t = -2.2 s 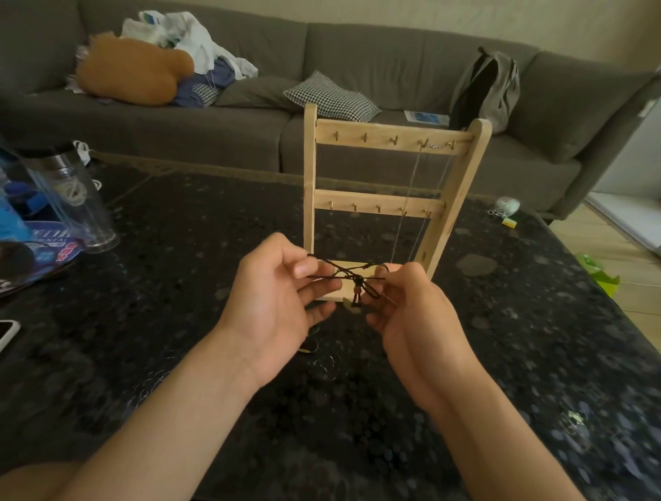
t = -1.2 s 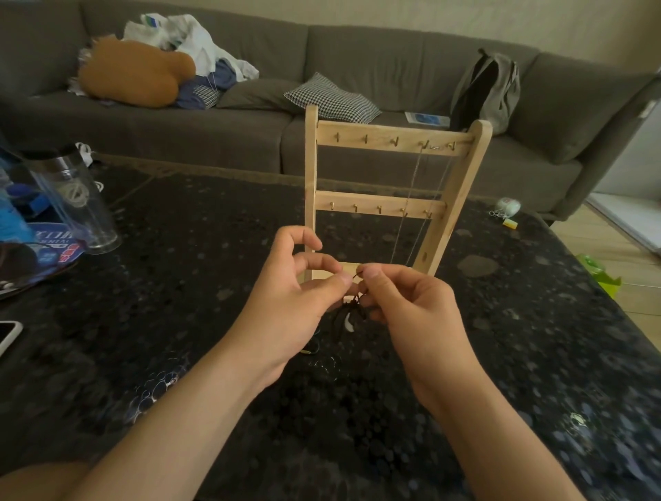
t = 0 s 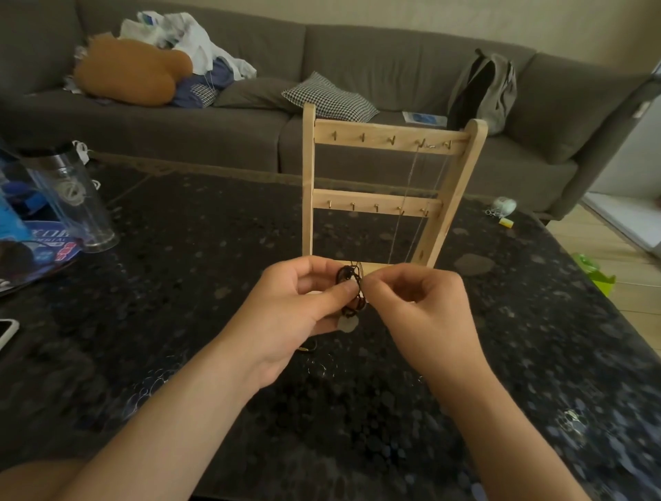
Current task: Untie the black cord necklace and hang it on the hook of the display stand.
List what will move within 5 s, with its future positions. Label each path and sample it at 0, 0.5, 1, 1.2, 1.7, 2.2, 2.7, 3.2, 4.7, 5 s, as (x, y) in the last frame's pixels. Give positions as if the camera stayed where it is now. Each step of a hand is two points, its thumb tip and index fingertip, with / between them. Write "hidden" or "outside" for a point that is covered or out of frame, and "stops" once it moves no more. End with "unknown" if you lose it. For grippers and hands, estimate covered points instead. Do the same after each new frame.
black cord necklace with pale jade pendant: (351, 292) (353, 293) (354, 289) (357, 291) (354, 276) (353, 294) (346, 288) (350, 290) (357, 295) (354, 289)
left hand: (350, 291)/(352, 274) (342, 273)/(355, 275) (348, 277)/(351, 277) (350, 275)/(349, 274) (343, 274)/(353, 271) (344, 276)/(356, 286) (336, 269)/(348, 281) (342, 275)/(350, 278) (339, 259)/(329, 265) (336, 263)/(348, 251)
right hand: (369, 278)/(362, 285) (364, 279)/(358, 276) (361, 279)/(358, 285) (367, 283)/(362, 286) (365, 285)/(355, 284) (368, 279)/(348, 297) (371, 282)/(371, 276) (362, 279)/(353, 289) (377, 282)/(342, 276) (393, 267)/(387, 263)

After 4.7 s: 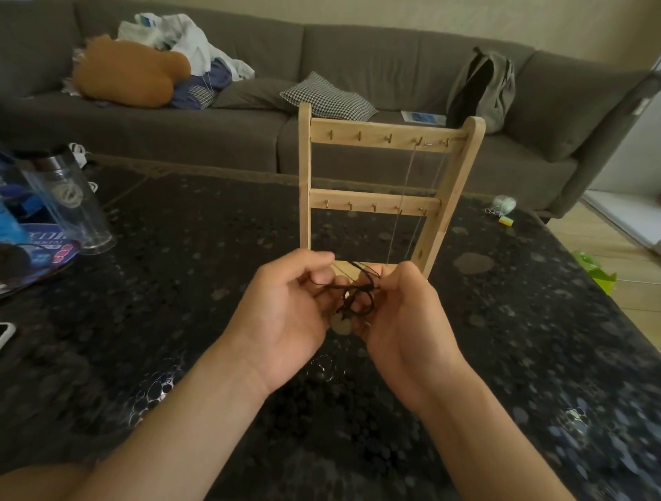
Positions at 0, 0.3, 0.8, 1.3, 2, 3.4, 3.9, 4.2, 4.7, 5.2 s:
black cord necklace with pale jade pendant: (355, 295) (352, 289) (340, 296) (324, 286) (345, 304) (337, 297) (335, 296) (334, 290) (325, 283) (326, 286)
left hand: (336, 259)/(326, 265) (333, 263)/(345, 250) (319, 275)/(341, 276) (302, 243)/(319, 283) (340, 305)/(327, 294) (323, 279)/(314, 269) (310, 272)/(336, 261) (318, 251)/(330, 273) (282, 242)/(330, 261) (297, 256)/(323, 271)
right hand: (375, 282)/(340, 277) (391, 267)/(385, 263) (357, 282)/(342, 279) (389, 267)/(385, 255) (401, 255)/(404, 245) (359, 282)/(343, 291) (340, 292)/(333, 294) (348, 280)/(345, 283) (345, 278)/(343, 283) (350, 277)/(337, 279)

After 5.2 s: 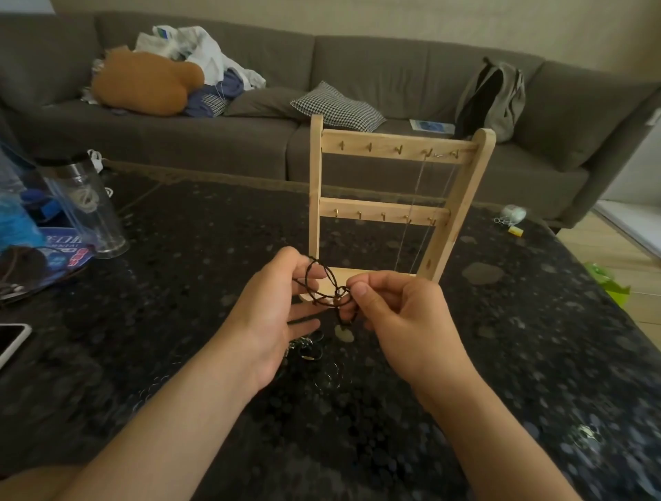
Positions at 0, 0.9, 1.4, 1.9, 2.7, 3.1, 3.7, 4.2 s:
black cord necklace with pale jade pendant: (335, 294) (340, 300) (342, 301) (358, 298) (358, 294) (349, 292) (352, 298) (356, 284)
left hand: (306, 264)/(332, 279) (288, 242)/(299, 256) (307, 271)/(283, 224) (285, 284)/(294, 250) (319, 282)/(314, 324) (343, 273)/(332, 311) (332, 266)/(358, 295) (354, 274)/(351, 319)
right hand: (358, 286)/(346, 288) (356, 298)/(352, 296) (356, 299)/(356, 287) (378, 287)/(372, 269) (400, 286)/(387, 294) (349, 296)/(343, 286) (384, 284)/(372, 254) (351, 278)/(349, 270)

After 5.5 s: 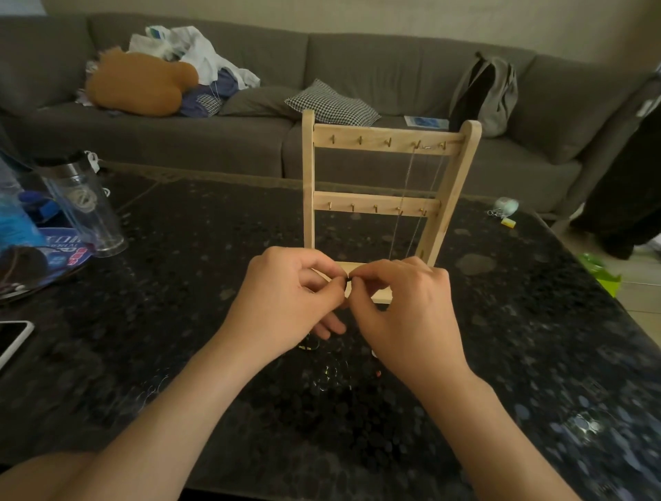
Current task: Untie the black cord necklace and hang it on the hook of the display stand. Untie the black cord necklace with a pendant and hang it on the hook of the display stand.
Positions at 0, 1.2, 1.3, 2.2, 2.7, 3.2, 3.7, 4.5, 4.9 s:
black cord necklace with pale jade pendant: (348, 281) (351, 282) (349, 290) (378, 291) (361, 296) (361, 283) (354, 284) (396, 162) (394, 190)
left hand: (340, 281)/(347, 280) (332, 279)/(341, 285) (327, 271)/(334, 277) (274, 252)/(295, 246) (293, 251)/(295, 237) (337, 243)/(365, 259) (338, 201)/(352, 240) (366, 132)/(370, 141) (376, 160)/(381, 173)
right hand: (357, 282)/(349, 281) (361, 278)/(363, 286) (367, 275)/(368, 281) (466, 287)/(464, 278) (363, 312)/(348, 294) (358, 269)/(345, 263) (366, 226)/(359, 208) (413, 123)/(418, 120) (402, 157)/(395, 158)

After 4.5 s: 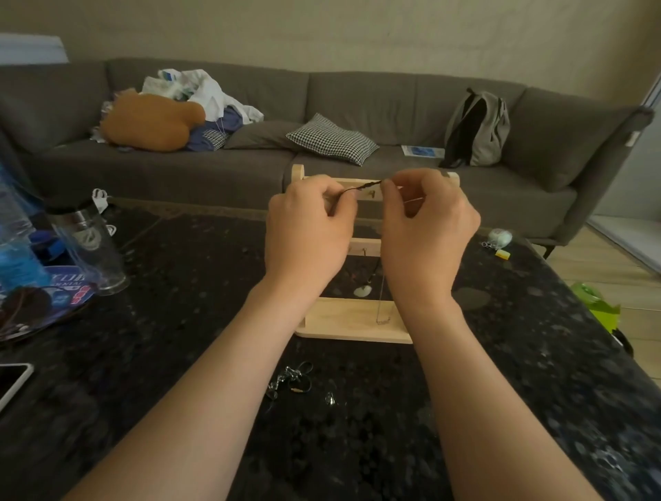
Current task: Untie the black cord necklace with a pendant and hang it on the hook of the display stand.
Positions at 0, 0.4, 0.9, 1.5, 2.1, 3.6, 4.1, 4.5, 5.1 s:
black cord necklace with pale jade pendant: (367, 232) (370, 252) (364, 251) (352, 272) stops
black cord necklace with silver metal pendant: (290, 379) (290, 379) (290, 379) (298, 383) (312, 341) (309, 314) (315, 308) (309, 307) (325, 336)
left hand: (349, 187)/(354, 195) (361, 211)/(367, 222) (336, 246)/(337, 257) (297, 393)/(293, 365) (308, 336)/(314, 322) (305, 305)/(319, 293) (303, 303)/(316, 294) (289, 297)/(289, 293) (318, 299)/(332, 309)
right hand: (392, 180)/(397, 176) (386, 207)/(380, 207) (387, 237)/(380, 239) (312, 377)/(313, 371) (314, 340)/(313, 324) (333, 306)/(322, 315) (321, 320)/(328, 289) (336, 307)/(332, 296) (329, 302)/(325, 287)

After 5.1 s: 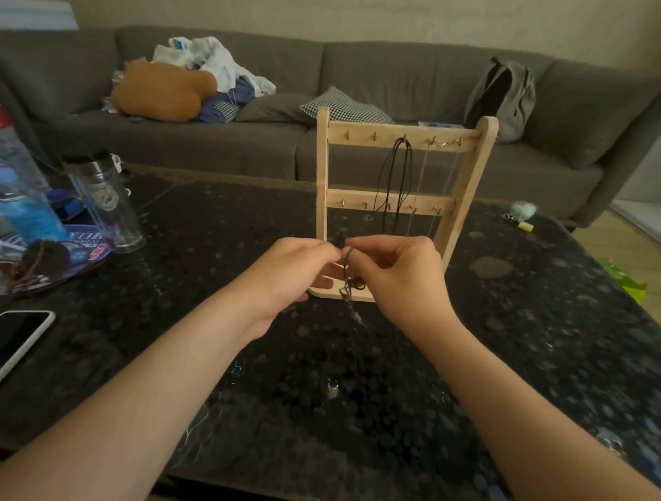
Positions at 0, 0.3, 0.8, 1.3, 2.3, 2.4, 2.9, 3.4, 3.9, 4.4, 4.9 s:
black cord necklace with silver metal pendant: (350, 282) (349, 303) (357, 302) (357, 299) (349, 279) (349, 282) (339, 279) (346, 283) (336, 274) (342, 291) (341, 283)
left hand: (342, 249)/(356, 260) (343, 263)/(351, 265) (340, 255)/(344, 270) (337, 247)/(340, 269) (348, 273)/(356, 270) (351, 274)/(357, 275) (346, 261)/(352, 264) (330, 261)/(341, 265) (326, 241)/(338, 260) (336, 249)/(345, 264) (324, 247)/(333, 262)
right hand: (353, 252)/(349, 238) (342, 273)/(344, 250) (346, 262)/(348, 283) (346, 262)/(339, 267) (371, 242)/(380, 230) (372, 243)/(380, 234) (359, 245)/(352, 259) (372, 245)/(361, 254) (371, 241)/(365, 258) (355, 269)/(349, 275) (347, 269)/(346, 268)

